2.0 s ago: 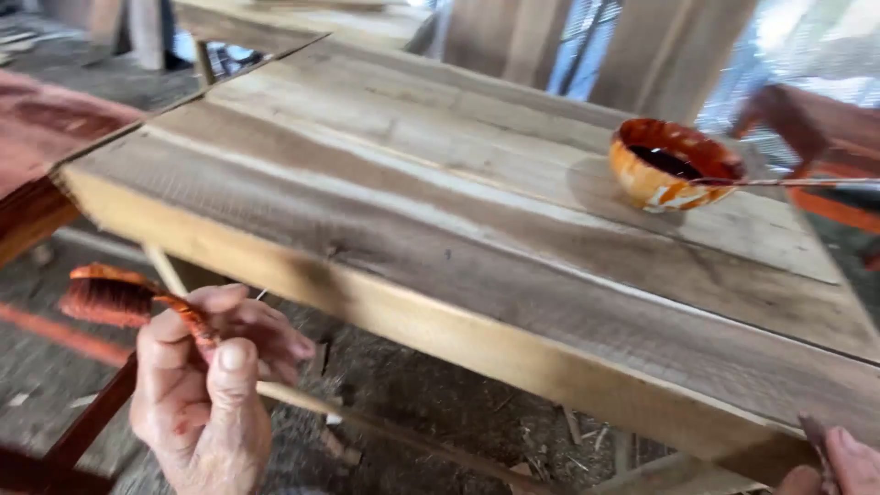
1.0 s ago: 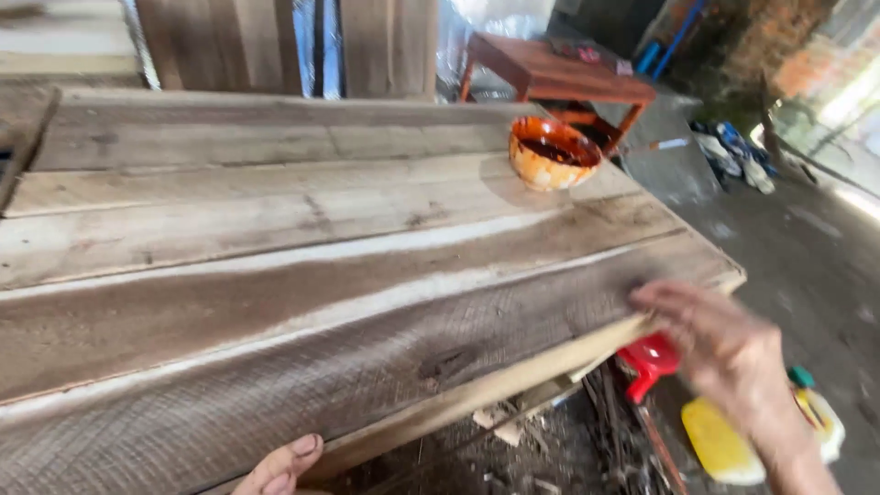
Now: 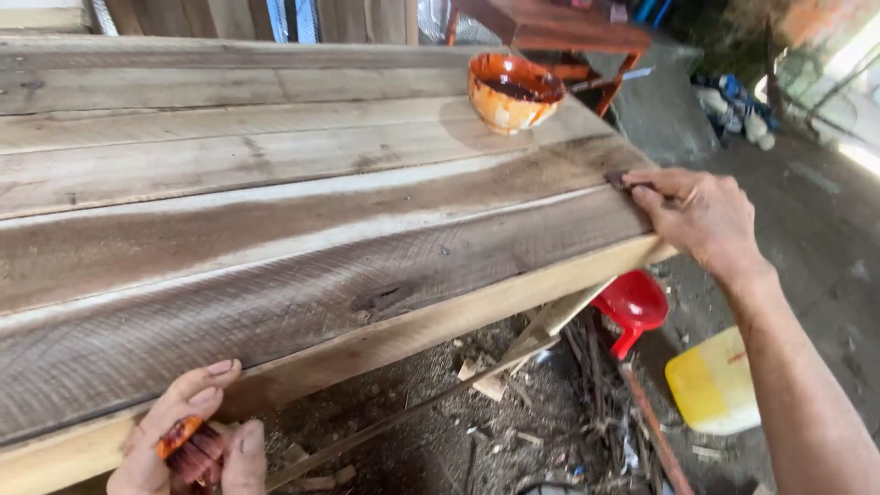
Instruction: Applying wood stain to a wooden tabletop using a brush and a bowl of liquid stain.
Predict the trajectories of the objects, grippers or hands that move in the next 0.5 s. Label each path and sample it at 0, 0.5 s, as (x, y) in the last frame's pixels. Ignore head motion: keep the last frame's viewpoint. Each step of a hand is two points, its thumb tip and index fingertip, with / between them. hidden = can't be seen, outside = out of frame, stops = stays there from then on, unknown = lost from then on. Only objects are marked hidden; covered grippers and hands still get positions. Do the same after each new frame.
white toothbrush with stained head: (193, 451) (192, 478)
left hand: (235, 412)/(222, 385) (248, 470)/(241, 412)

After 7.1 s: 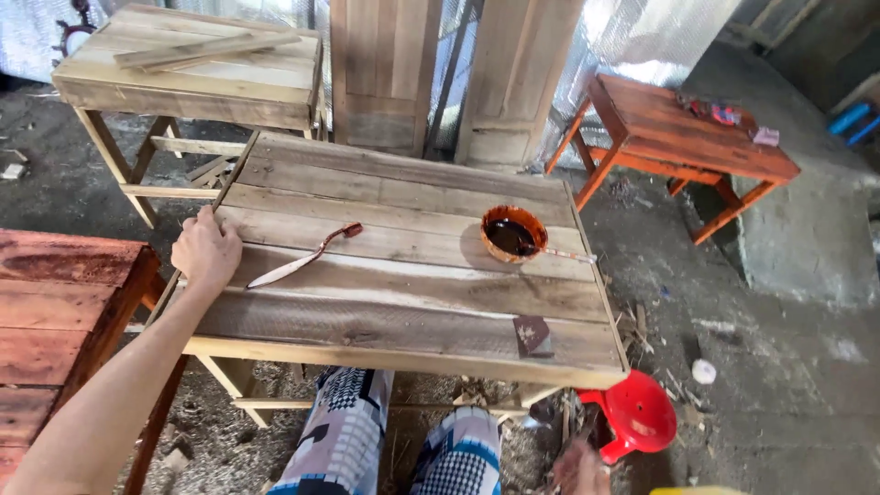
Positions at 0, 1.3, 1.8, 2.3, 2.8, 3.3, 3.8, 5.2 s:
white toothbrush with stained head: (309, 257) (309, 257) (309, 257) (309, 257) (313, 274) (282, 265) (286, 261) (292, 255)
left hand: (223, 223)/(210, 215) (182, 275)/(197, 277) (166, 295)/(185, 293) (163, 299)/(190, 296) (285, 307)/(272, 278) (266, 289)/(251, 298) (265, 298)/(259, 285) (267, 289)/(260, 279)
right hand: (589, 453)/(568, 443) (607, 319)/(599, 327) (622, 334)/(610, 338) (629, 335)/(630, 335) (531, 362)/(547, 331) (552, 347)/(551, 327) (513, 326)/(501, 307) (587, 305)/(572, 289)

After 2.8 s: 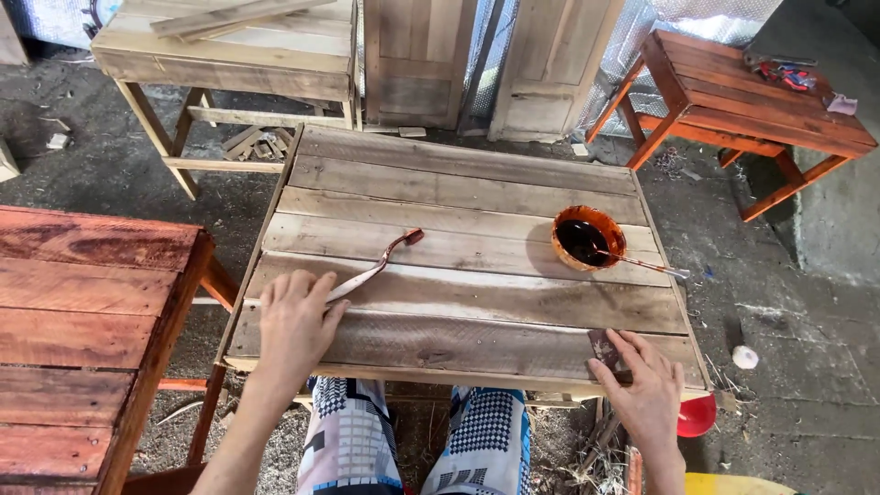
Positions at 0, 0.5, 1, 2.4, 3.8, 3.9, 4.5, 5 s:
white toothbrush with stained head: (371, 271) (340, 262) (343, 257) (350, 252) (345, 256) (356, 258) (358, 251) (571, 312)
brown sandpaper piece: (608, 352) (610, 340) hidden hidden hidden hidden (567, 312) (567, 312)
left hand: (344, 304)/(330, 275) (325, 286)/(310, 293) (323, 293)/(317, 281) (326, 286)/(318, 274) (321, 286)/(316, 278) (333, 290)/(331, 285) (338, 284)/(336, 279) (542, 346)/(553, 322)
right hand: (592, 365)/(608, 334) (612, 350)/(612, 329) (572, 326)/(559, 306) (652, 307)/(636, 289) (552, 327)/(550, 304) (550, 328)/(551, 306) (678, 296)/(687, 281) (545, 329)/(525, 314)

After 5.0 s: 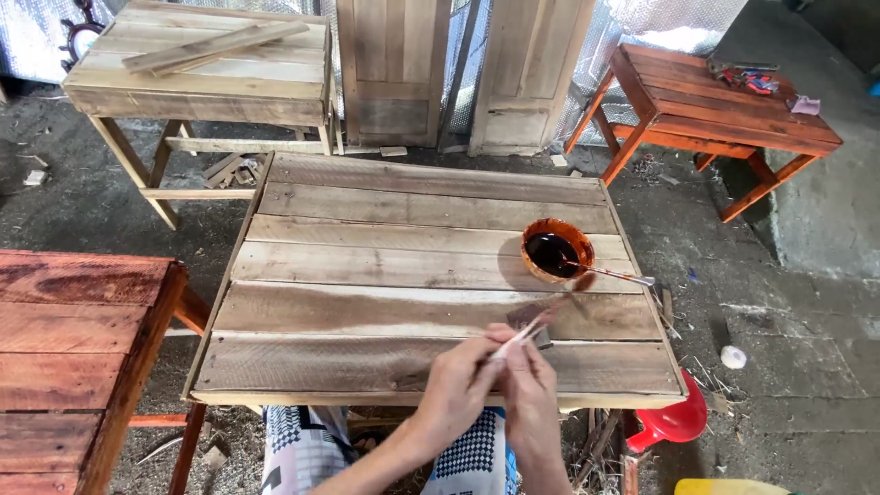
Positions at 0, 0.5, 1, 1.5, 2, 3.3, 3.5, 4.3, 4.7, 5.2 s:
white toothbrush with stained head: (533, 327) (697, 402) (629, 306) (605, 267) (602, 270) (601, 279) (594, 282) (614, 279) (608, 284) (607, 302)
long metal spoon: (609, 272) (639, 274) (547, 264) (540, 246) hidden (545, 250) (537, 236) (529, 246) stops
left hand: (505, 363)/(515, 338) (617, 271)/(624, 272) (545, 254)/(537, 254) (529, 255)/(548, 224) (539, 257)/(566, 228) (548, 282)/(554, 280) (549, 273)/(551, 267) (534, 247)/(531, 241) (525, 237)/(524, 236) (529, 243)/(527, 237)
right hand: (508, 346)/(489, 332) (671, 413)/(651, 401) (645, 335)/(648, 331) (620, 284)/(623, 278) (611, 281)/(612, 277) (616, 294)/(616, 287) (608, 289)/(611, 289) (632, 296)/(635, 287) (624, 299)/(629, 290) (627, 320)/(627, 313)

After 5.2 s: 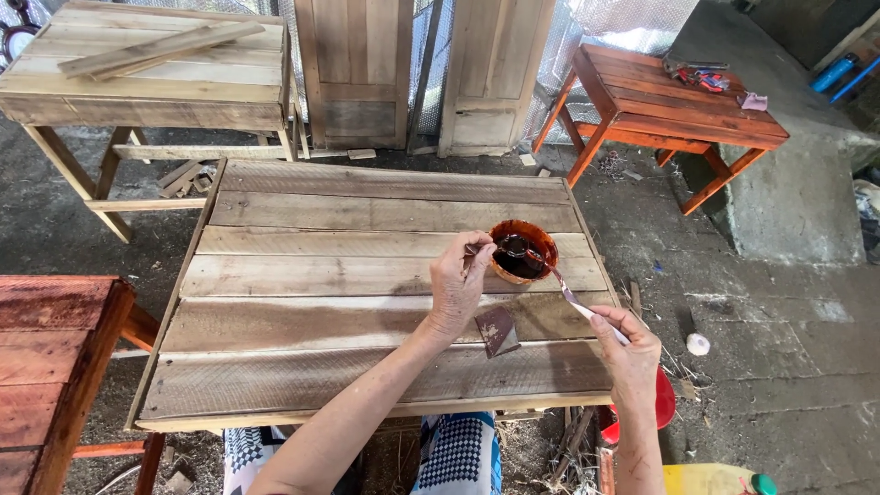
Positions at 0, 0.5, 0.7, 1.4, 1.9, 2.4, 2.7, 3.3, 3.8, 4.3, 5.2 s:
white toothbrush with stained head: (572, 300) (578, 294) (577, 292) (477, 306) (387, 305) (432, 296) (445, 300) (420, 260) (525, 235) (512, 232) (424, 224)
orange-stained bowl: (523, 252) (520, 252) (520, 253) (415, 274) (122, 323) outside outside stops
long metal spoon: (495, 249) (480, 250) (482, 251) (361, 287) (17, 380) outside outside outside stops
left hand: (491, 245)/(489, 239) (515, 277)/(512, 262) (516, 267)/(503, 231) (400, 300)/(391, 255) (94, 367)/(82, 303) outside outside (21, 455)/outside (524, 344)/(541, 306) (505, 386)/(491, 356) (319, 326)/(327, 317)
right hand: (592, 318)/(592, 310) (597, 316)/(598, 305) (595, 315)/(598, 304) (505, 327)/(500, 320) (419, 328)/(411, 319) (462, 324)/(455, 315) (473, 328)/(467, 318) (442, 282)/(439, 266) (544, 257)/(540, 243) (521, 256)/(519, 241) (429, 234)/(427, 240)

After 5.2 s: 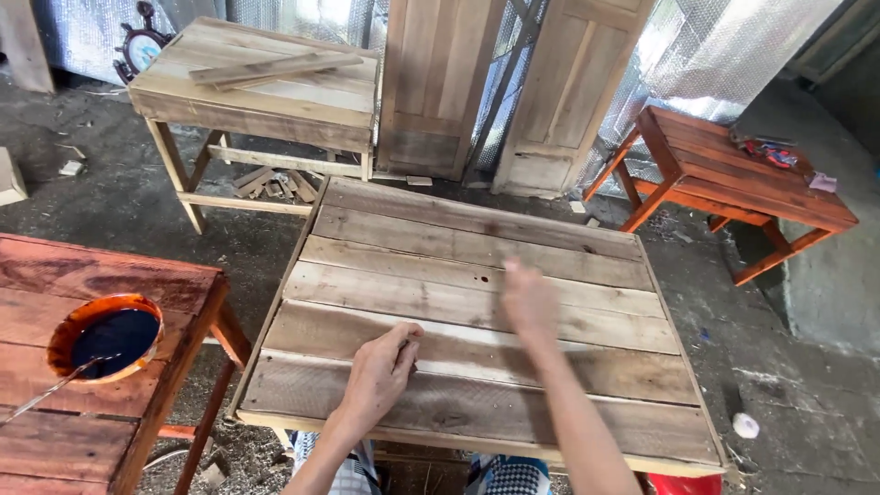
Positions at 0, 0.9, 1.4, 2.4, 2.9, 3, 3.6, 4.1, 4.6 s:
white toothbrush with stained head: (510, 261) (600, 270) (565, 263) (443, 238) (534, 234) (524, 237) (475, 252) (625, 272) (600, 274)
right hand: (515, 272)/(509, 277) (593, 300)/(594, 284) (551, 298)/(548, 308) (457, 260)/(446, 248) (535, 252)/(530, 260) (530, 259)/(528, 267) (483, 284)/(476, 252) (625, 293)/(624, 274) (577, 309)/(606, 283)

